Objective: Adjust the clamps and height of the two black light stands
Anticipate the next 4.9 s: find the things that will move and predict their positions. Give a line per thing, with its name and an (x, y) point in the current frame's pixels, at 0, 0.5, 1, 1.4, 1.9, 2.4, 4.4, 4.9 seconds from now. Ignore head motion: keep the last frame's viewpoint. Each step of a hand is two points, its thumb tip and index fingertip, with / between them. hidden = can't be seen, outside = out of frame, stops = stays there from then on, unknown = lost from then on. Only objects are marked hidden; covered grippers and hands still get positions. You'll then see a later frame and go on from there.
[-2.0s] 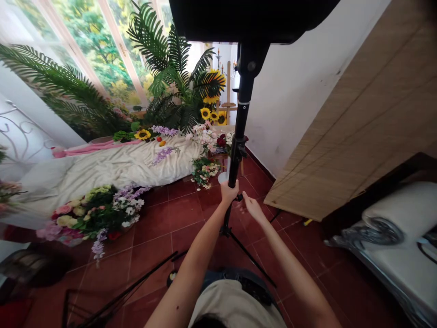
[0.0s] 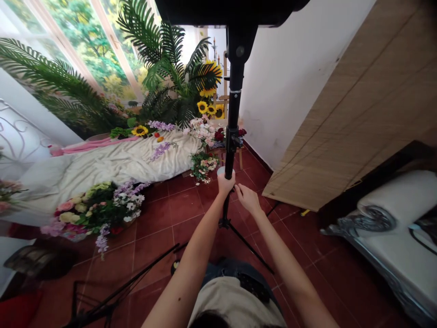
black light stand with ZHEYU studio light: (232, 133) (232, 131) (231, 132) (234, 134) (229, 171) (229, 171) hidden hidden
black light stand with dome lamp: (106, 310) (106, 310) (106, 310) (106, 310) (106, 310) (106, 310) hidden outside
left hand: (234, 173)/(231, 179) (235, 173)/(233, 180) (236, 174)/(233, 176) (225, 214)/(226, 213) unknown
right hand: (236, 187)/(235, 190) (238, 184)/(239, 194) (239, 184)/(237, 193) (238, 185)/(237, 196) (227, 189)/(225, 194) (134, 249)/(138, 248) outside outside

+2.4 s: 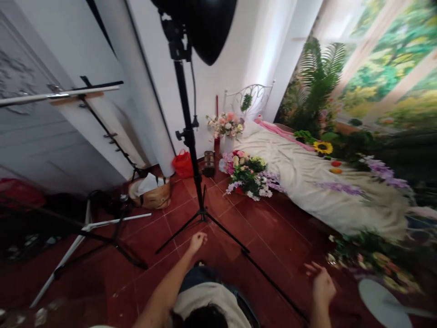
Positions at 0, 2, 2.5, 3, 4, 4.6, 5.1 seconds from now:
black light stand with dome lamp: (189, 137) (190, 138) (192, 138) (190, 139) (184, 121) (188, 142) (187, 145)
left hand: (207, 232)/(207, 237) (199, 165)/(199, 170) (199, 164)/(199, 169) (199, 165)/(199, 169) (200, 168)/(197, 166) (201, 177)/(198, 173) unknown
right hand: (321, 268)/(313, 265) (192, 163)/(194, 162) (204, 171)/(202, 170) (204, 174)/(201, 169) (180, 128)/(182, 125) (186, 155)/(189, 152) (188, 165)/(191, 161)

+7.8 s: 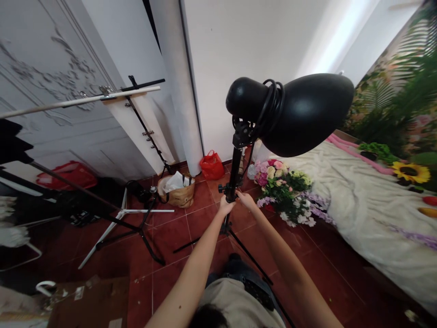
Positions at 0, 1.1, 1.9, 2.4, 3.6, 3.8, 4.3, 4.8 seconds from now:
black light stand with dome lamp: (234, 169) (234, 169) (232, 193) hidden hidden hidden hidden hidden
left hand: (236, 203)/(234, 199) (236, 203)/(235, 200) (232, 197)/(229, 194) (267, 250)/(268, 248) unknown
right hand: (237, 191)/(237, 195) (237, 190)/(238, 194) (277, 314)/(273, 324) outside unknown

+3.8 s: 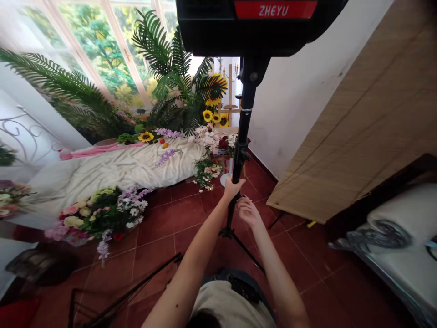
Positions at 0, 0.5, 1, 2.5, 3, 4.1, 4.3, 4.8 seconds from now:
black light stand with ZHEYU studio light: (241, 144) (242, 145) (241, 144) (241, 146) (242, 146) (238, 168) stops
left hand: (246, 180)/(240, 185) (244, 180)/(240, 184) (244, 181)/(241, 184) (245, 181)/(239, 184) (246, 184)/(240, 184) (241, 194)/(238, 191) stops
right hand: (244, 199)/(250, 201) (246, 198)/(250, 199) (242, 196)/(237, 207) (239, 169)/(251, 152) (231, 155)/(232, 155) (227, 181)/(234, 178) (228, 183)/(234, 178) (244, 208)/(245, 200)

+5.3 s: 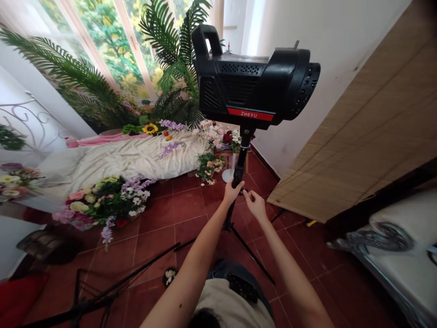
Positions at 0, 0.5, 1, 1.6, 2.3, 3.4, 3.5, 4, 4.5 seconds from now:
left hand: (244, 182)/(240, 185) (244, 182)/(241, 184) (244, 183)/(241, 185) (244, 183)/(241, 183) (243, 183)/(241, 183) (244, 183)/(242, 183) (244, 184)/(240, 183) (204, 231)/(206, 233) outside
right hand: (245, 193)/(247, 201) (237, 199)/(237, 205) (246, 188)/(243, 199) (247, 196)/(250, 193) (244, 194)/(249, 195) (246, 190)/(250, 199) (246, 190)/(250, 199) (243, 193)/(248, 202) (173, 244)/(176, 245)

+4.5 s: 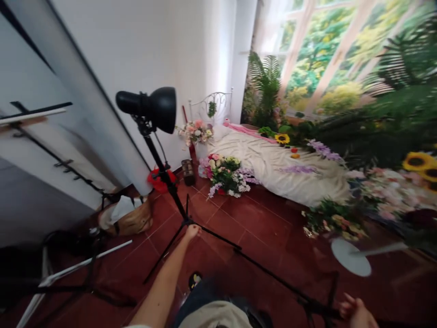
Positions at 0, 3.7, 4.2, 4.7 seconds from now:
left hand: (202, 226)/(201, 228) (171, 180)/(169, 180) unknown
right hand: (340, 290)/(334, 290) (179, 196)/(178, 179) (159, 180)/(159, 173) (155, 173)/(156, 168)

